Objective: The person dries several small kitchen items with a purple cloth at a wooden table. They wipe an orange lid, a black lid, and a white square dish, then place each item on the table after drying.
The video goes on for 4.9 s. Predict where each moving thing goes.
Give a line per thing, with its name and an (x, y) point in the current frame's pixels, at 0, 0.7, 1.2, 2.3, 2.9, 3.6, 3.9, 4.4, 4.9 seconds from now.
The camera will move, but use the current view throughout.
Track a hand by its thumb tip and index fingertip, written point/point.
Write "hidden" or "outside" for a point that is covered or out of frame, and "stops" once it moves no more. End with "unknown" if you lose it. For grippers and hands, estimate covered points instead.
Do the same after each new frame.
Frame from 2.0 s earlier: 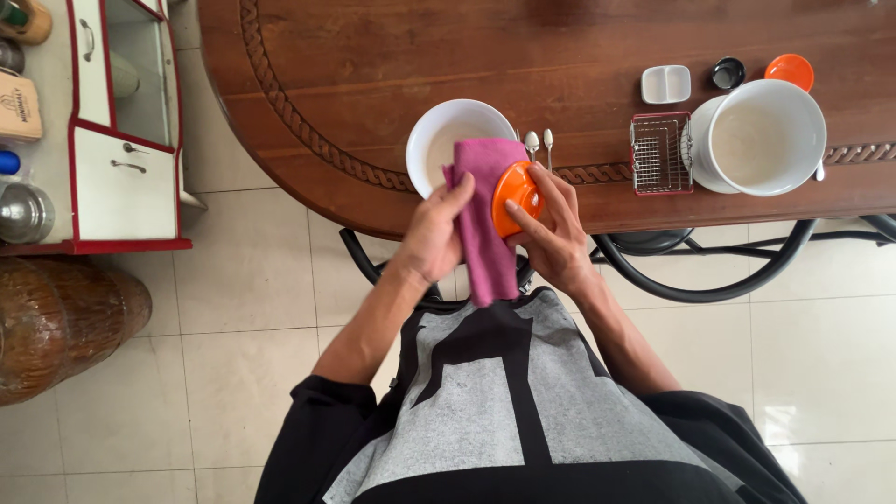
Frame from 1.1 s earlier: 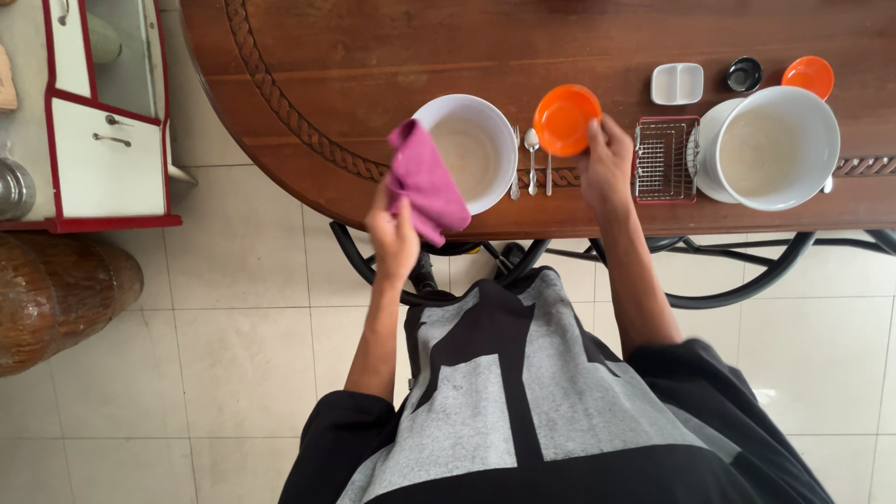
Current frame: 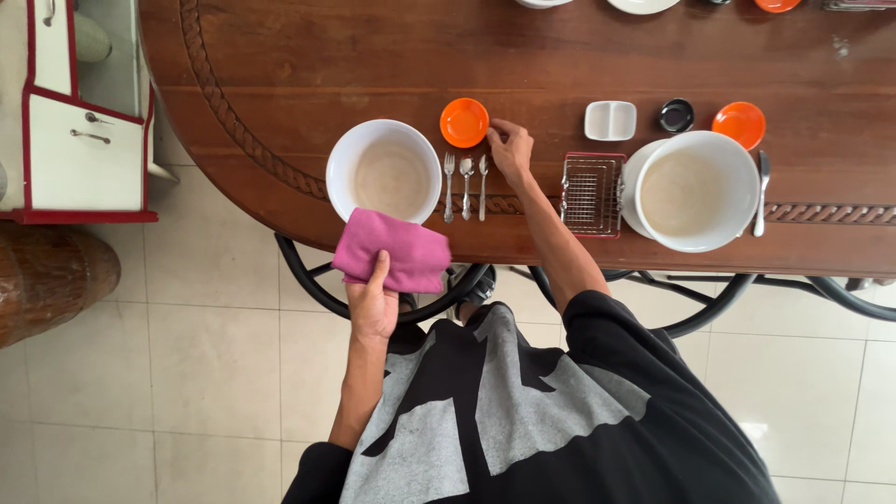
purple cloth: (392, 252) (399, 290) (413, 282) (557, 267) (653, 208) (582, 123) (581, 115) (584, 101) (667, 138)
small black lid: hidden outside outside outside outside outside outside outside (727, 150)
left hand: (383, 254)/(374, 234) (389, 288)/(379, 271) (409, 283)/(408, 270) (547, 268)/(553, 273) (643, 204)/(645, 195) (578, 120)/(573, 111) (578, 112)/(576, 104) (580, 108)/(580, 99) (678, 177)/(662, 128)
right hand: (487, 125)/(493, 115) (489, 110)/(492, 99) (449, 266)/(450, 240) (577, 282)/(585, 253) (662, 194)/(662, 180) (646, 9)/outside (638, 13)/outside outside (715, 132)/(673, 98)

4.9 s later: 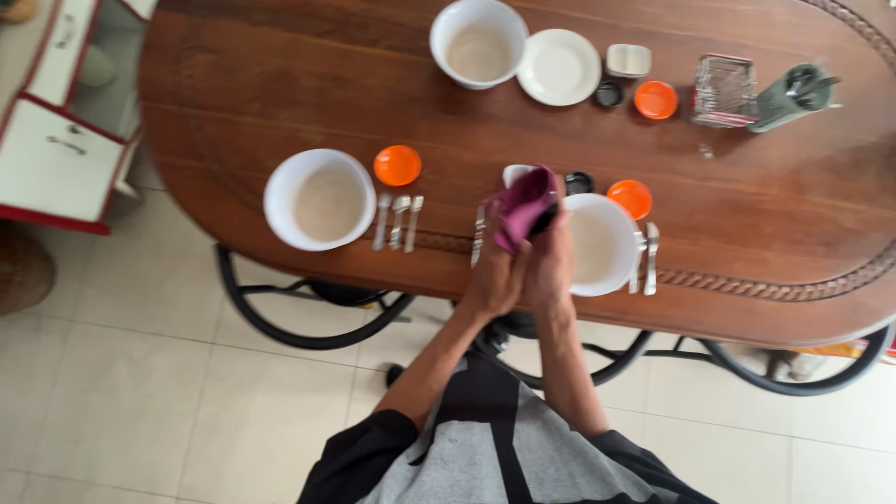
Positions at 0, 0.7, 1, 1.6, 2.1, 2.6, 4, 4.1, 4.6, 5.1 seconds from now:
purple cloth: (524, 207) (363, 300) (346, 275) (370, 220) (341, 170) (346, 180) (312, 157) (309, 162) (317, 163) (308, 184)
small black lid: (546, 218) (325, 288) (323, 307) (332, 208) (338, 142) hidden (251, 117) (242, 116) (228, 132) (234, 148)
left hand: (527, 239)/(523, 199) (356, 343)/(357, 296) (345, 312)/(337, 270) (356, 255)/(360, 223) (326, 203)/(341, 169) (328, 207)/(350, 187) (300, 180)/(337, 183) (300, 183)/(335, 180) (306, 184)/(342, 182) (309, 205)/(331, 194)
right hand: (566, 210)/(542, 180) (384, 295)/(398, 248) (378, 290)/(382, 246) (402, 221)/(417, 184) (393, 182)/(408, 149) (369, 181)/(403, 154) (315, 151)/(331, 115) (313, 153)/(324, 115) (300, 170)/(316, 130) (298, 184)/(316, 147)

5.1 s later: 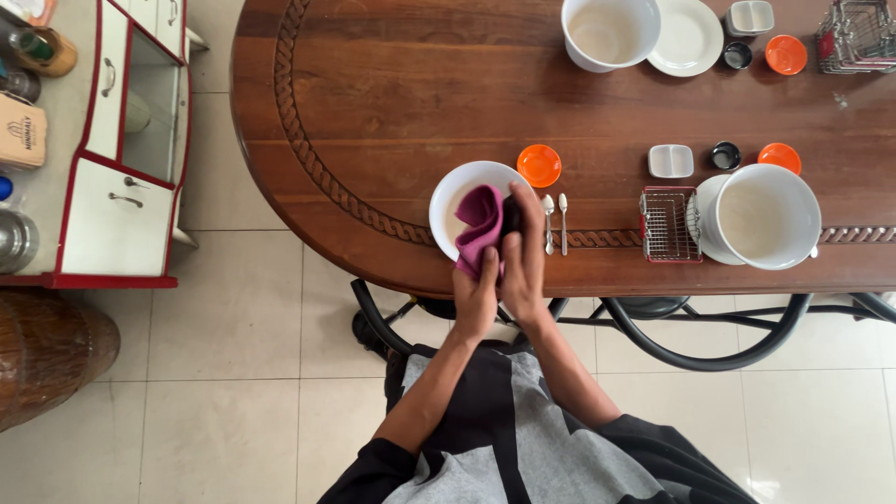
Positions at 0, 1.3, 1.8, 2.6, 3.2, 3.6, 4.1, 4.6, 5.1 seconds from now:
purple cloth: (479, 227) (460, 209) (470, 209) (482, 215) (465, 207) (466, 213) (476, 222) (478, 223) (488, 224)
small black lid: (511, 216) (489, 189) (500, 203) (514, 197) (487, 208) (489, 196) (499, 194) (505, 201) (516, 197)
left hand: (490, 250)/(502, 233) (457, 237)/(474, 211) (464, 238)/(490, 223) (480, 239)/(503, 236) (464, 237)/(487, 218) (466, 242)/(489, 224) (477, 249)/(499, 236) (475, 248)/(496, 229) (479, 247)/(499, 217)
right hand: (514, 234)/(520, 190) (485, 215)/(503, 161) (494, 231)/(520, 180) (509, 223)/(512, 204) (481, 234)/(491, 209) (486, 219)/(492, 192) (499, 219)/(501, 189) (501, 228)/(507, 198) (515, 229)/(511, 206)

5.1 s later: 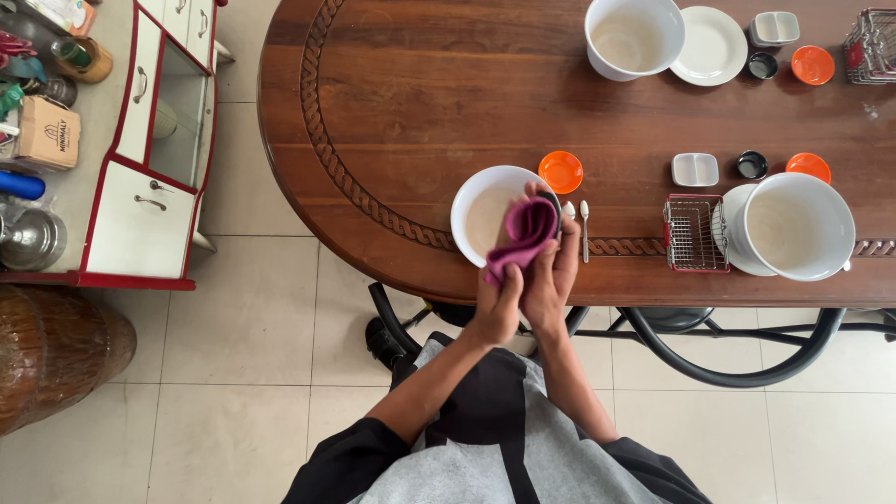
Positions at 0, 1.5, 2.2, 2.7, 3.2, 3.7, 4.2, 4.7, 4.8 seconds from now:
small black lid: (552, 210) hidden hidden hidden hidden hidden (526, 252) (531, 262) (538, 257)
left hand: (516, 259)/(534, 230) (540, 252)/(534, 215) (529, 245)/(534, 207) (546, 256)/(551, 223) (539, 275)/(553, 235) (528, 255)/(536, 213) (505, 251)/(524, 209) (515, 257)/(536, 216) (522, 262)/(536, 218)
right hand: (550, 242)/(546, 219) (541, 235)/(539, 210) (523, 252)/(519, 239) (526, 254)/(527, 242) (517, 262)/(524, 238) (524, 256)/(520, 247) (530, 272)/(525, 254) (529, 279)/(526, 267) (536, 275)/(535, 259)

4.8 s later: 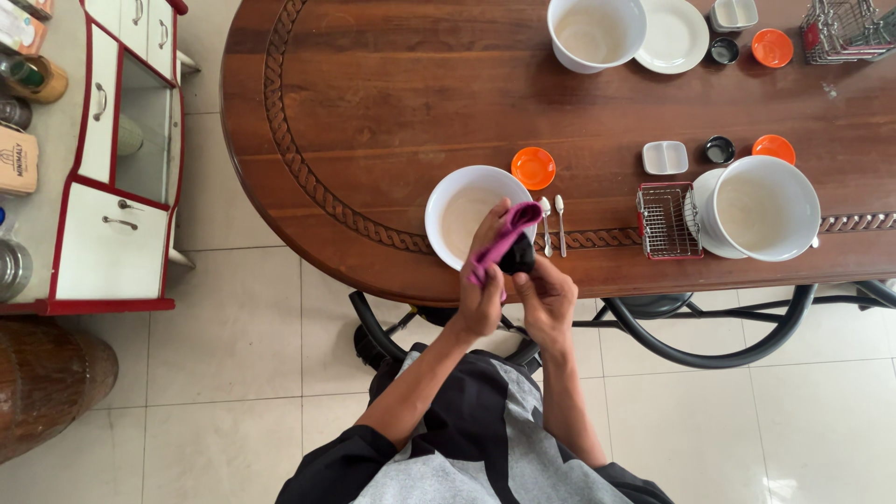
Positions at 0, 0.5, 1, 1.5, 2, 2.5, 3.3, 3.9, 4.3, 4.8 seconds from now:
purple cloth: (504, 238) (492, 228) (455, 204) (448, 182) (453, 193) (447, 186) (481, 212) (468, 200) (451, 198) (485, 218)
small black lid: (517, 255) (504, 244) (473, 221) (464, 213) (479, 209) (475, 206) (509, 203) (489, 223) (493, 225) (517, 224)
left hand: (497, 261)/(508, 216) (477, 253)/(489, 207) (443, 238)/(477, 223) (426, 212)/(464, 201) (431, 214)/(477, 197) (434, 215)/(479, 192) (472, 234)/(503, 227) (454, 218)/(492, 208) (446, 221)/(491, 202) (476, 251)/(511, 236)
right hand: (516, 272)/(514, 256) (501, 259)/(502, 252) (474, 245)/(484, 241) (458, 251)/(477, 193) (473, 237)/(500, 190) (452, 235)/(490, 180) (483, 233)/(525, 182) (463, 255)/(507, 206) (466, 257)/(514, 207) (492, 246)/(540, 208)

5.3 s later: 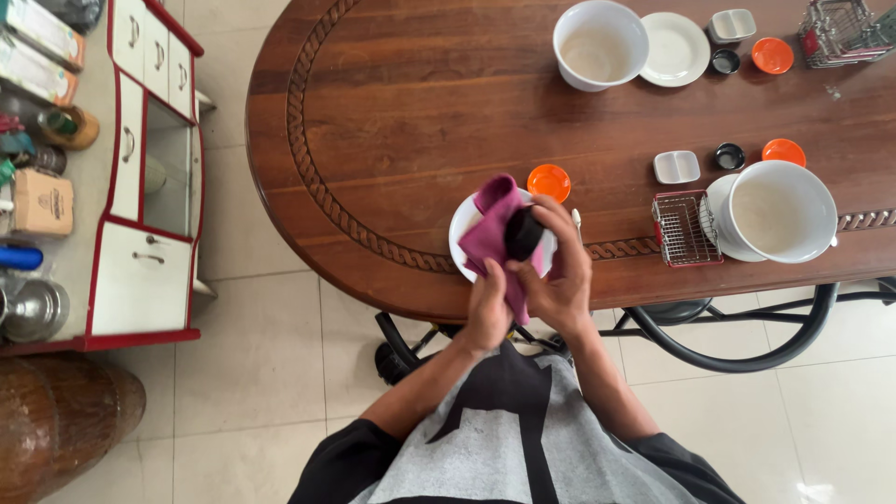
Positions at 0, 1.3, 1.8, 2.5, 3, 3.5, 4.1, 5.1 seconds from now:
purple cloth: (493, 228) (523, 229) (524, 219) (527, 210) (531, 212) (542, 221) (535, 212) (483, 206)
small black lid: (524, 232) hidden hidden hidden hidden hidden (538, 245) (500, 233)
left hand: (488, 257)/(524, 255) (538, 263)/(549, 224) (537, 256)/(555, 219) (525, 235)/(538, 192) (535, 248)/(548, 202) (546, 258)/(562, 216) (523, 239)/(541, 191) (466, 230)/(498, 230)
right hand: (509, 259)/(540, 208) (554, 248)/(519, 227) (529, 248)/(525, 247) (532, 250)/(522, 234) (532, 247)/(523, 241) (533, 249)/(528, 244) (536, 256)/(526, 238) (514, 257)/(511, 244)

